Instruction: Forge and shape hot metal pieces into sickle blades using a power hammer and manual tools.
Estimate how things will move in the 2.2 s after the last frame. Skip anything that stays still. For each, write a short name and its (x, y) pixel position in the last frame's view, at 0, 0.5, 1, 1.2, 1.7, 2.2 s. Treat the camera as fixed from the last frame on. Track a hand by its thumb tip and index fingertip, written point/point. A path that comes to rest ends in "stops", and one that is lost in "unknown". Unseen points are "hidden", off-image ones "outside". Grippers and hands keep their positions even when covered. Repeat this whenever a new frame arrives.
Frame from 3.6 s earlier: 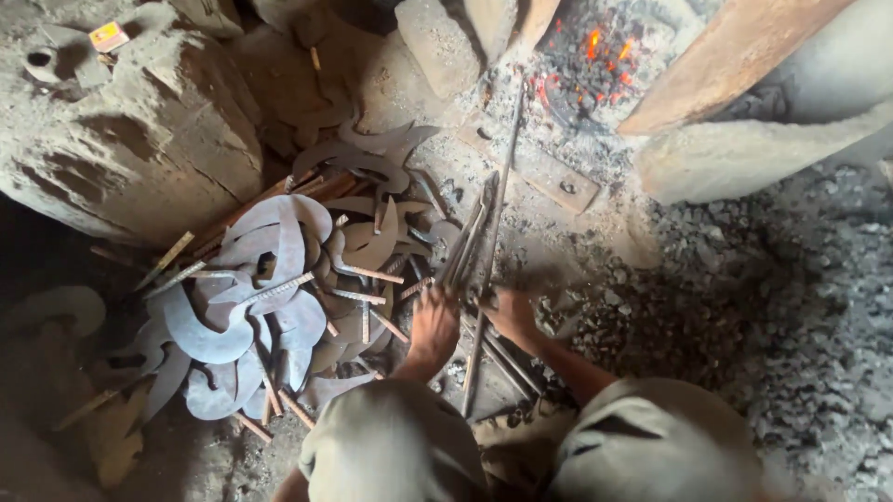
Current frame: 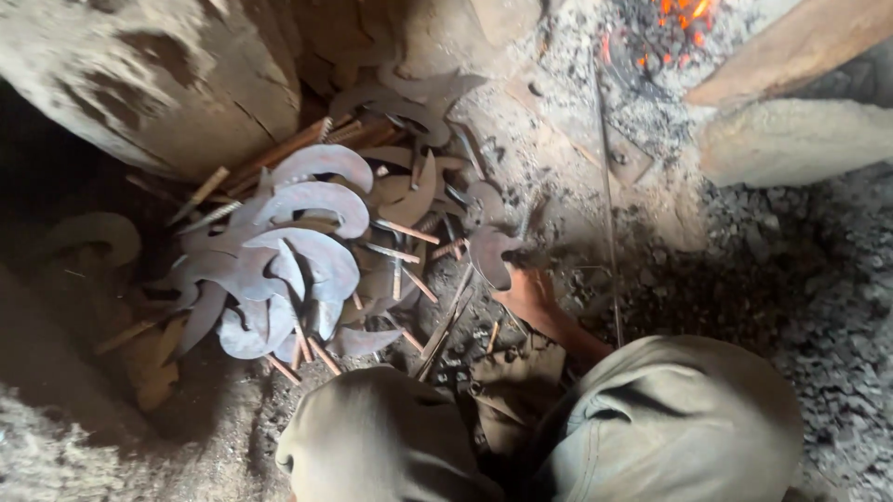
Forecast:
long iron tongs: hidden hidden (462, 246) (536, 132) (612, 109) (606, 117)
curved sickle blade: (487, 254) (478, 265) (539, 167) (635, 43) (688, 15) (668, 26)
right hand: (494, 293)/(506, 261) (483, 312)/(496, 272) (569, 282)/(580, 267) (566, 282)/(579, 263) (572, 279)/(584, 256) (572, 279)/(588, 255)

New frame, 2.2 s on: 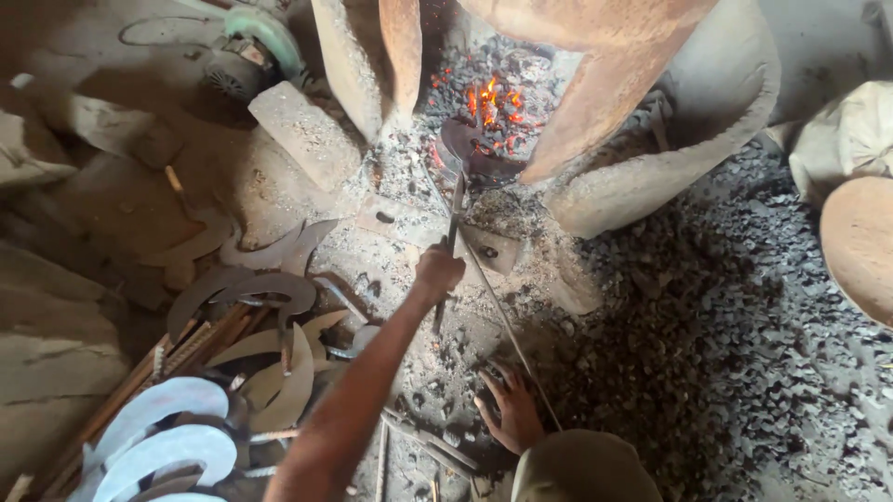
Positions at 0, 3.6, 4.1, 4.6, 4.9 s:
long iron tongs: (453, 223) hidden hidden (359, 400) (401, 226)
curved sickle blade: (174, 446) (388, 383) (381, 406) (394, 310) (444, 145)
right hand: (477, 400)/(481, 370) (422, 412)/(422, 381) (420, 438)/(418, 405) (553, 378)/(561, 359) (550, 375)/(558, 352)

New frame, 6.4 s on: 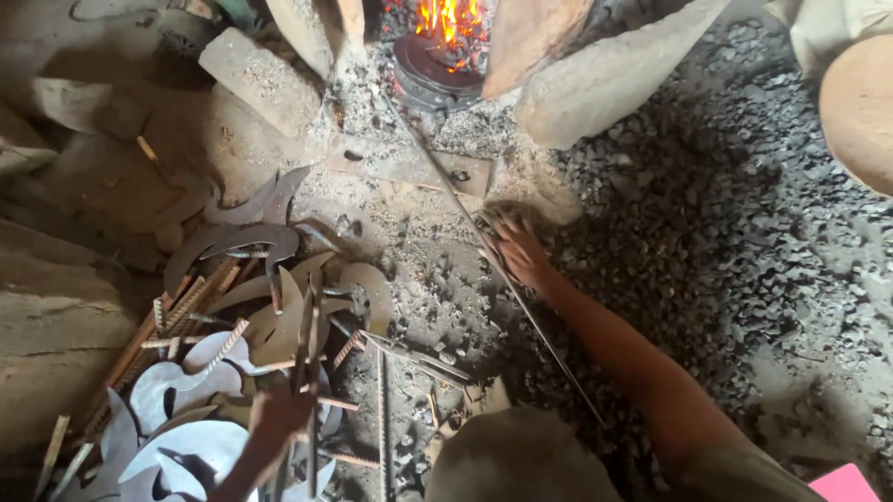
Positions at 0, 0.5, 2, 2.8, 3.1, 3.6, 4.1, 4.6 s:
long iron tongs: (304, 363) (350, 357) (367, 358) (361, 361) (368, 364) (358, 363) (364, 364) (370, 366)
left hand: (319, 385)/(307, 388) (354, 415)/(349, 408) (398, 426)/(391, 423) (403, 423)/(389, 414) (399, 444)/(392, 433) (396, 442)/(395, 433) (393, 440)/(390, 430) (396, 450)/(393, 436)
right hand: (482, 250)/(478, 224) (638, 278)/(651, 243) (536, 252)/(531, 229) (622, 272)/(632, 246) (512, 228)/(506, 201) (470, 65)/(470, 58) (631, 286)/(636, 266) (498, 149)/(507, 128)

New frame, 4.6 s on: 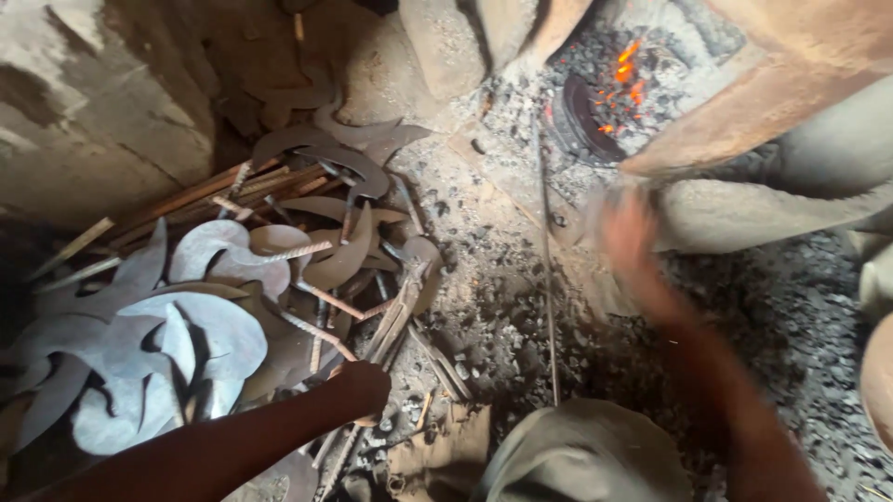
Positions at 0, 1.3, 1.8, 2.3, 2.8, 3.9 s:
curved sickle blade: (279, 240) (279, 240) (279, 240) (279, 240) (307, 240) (292, 268)
curved sickle blade: hidden hidden hidden (105, 428) (105, 423) (25, 325)
left hand: (361, 415)/(363, 400) (366, 413)/(366, 396) (369, 406)/(370, 389) (275, 348)/(260, 354) (190, 423)/(146, 428) (200, 368)/(153, 373)
right hand: (607, 203)/(626, 191) (605, 343)/(616, 325) (636, 82)/(638, 55) (422, 282)/(418, 271) (294, 294)/(308, 278) (337, 316)/(334, 334)

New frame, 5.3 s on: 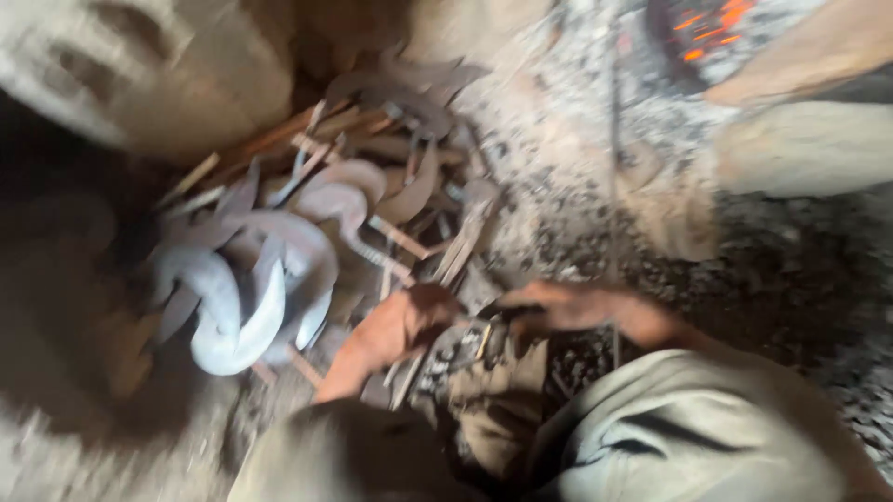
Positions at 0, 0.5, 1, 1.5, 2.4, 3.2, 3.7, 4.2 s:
long iron tongs: (458, 258) (458, 258) (458, 258) (458, 258) (458, 258) (418, 268) (415, 271) (454, 228)
curved sickle blade: (481, 293) (562, 158) (673, 6) (659, 18) stops
left hand: (438, 330)/(455, 312) (412, 296)/(421, 270) unknown
right hand: (511, 322)/(497, 297) (574, 196)/(573, 184) (668, 36)/(683, 23) (674, 78)/(675, 75) (616, 303)/(626, 308) (682, 324)/(698, 304) (706, 37)/outside (586, 275)/(615, 258)

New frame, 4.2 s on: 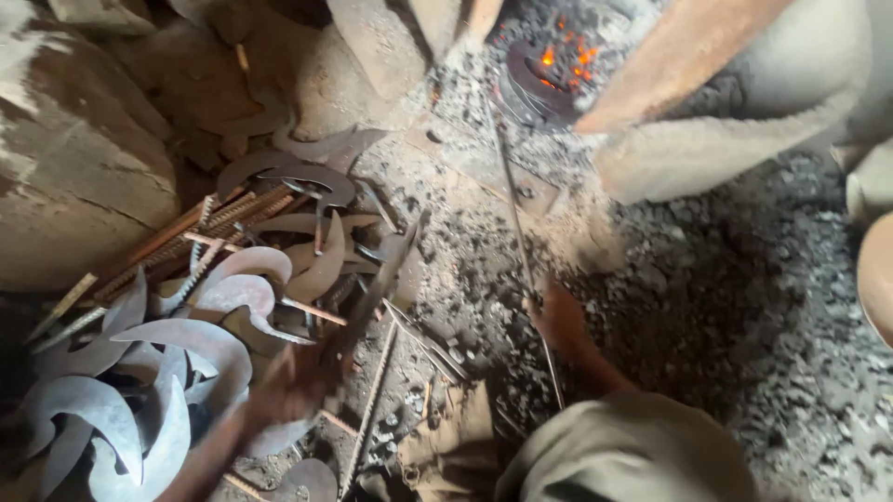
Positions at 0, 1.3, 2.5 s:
long iron tongs: (374, 296) (458, 149) (443, 166)
long thin iron poker: (519, 240) (535, 226) (570, 236)
left hand: (296, 353)/(346, 338) (447, 187)/(440, 190) (422, 211)/(411, 223)
right hand: (521, 306)/(543, 284) (549, 314)/(547, 305) (581, 320)/(586, 300)

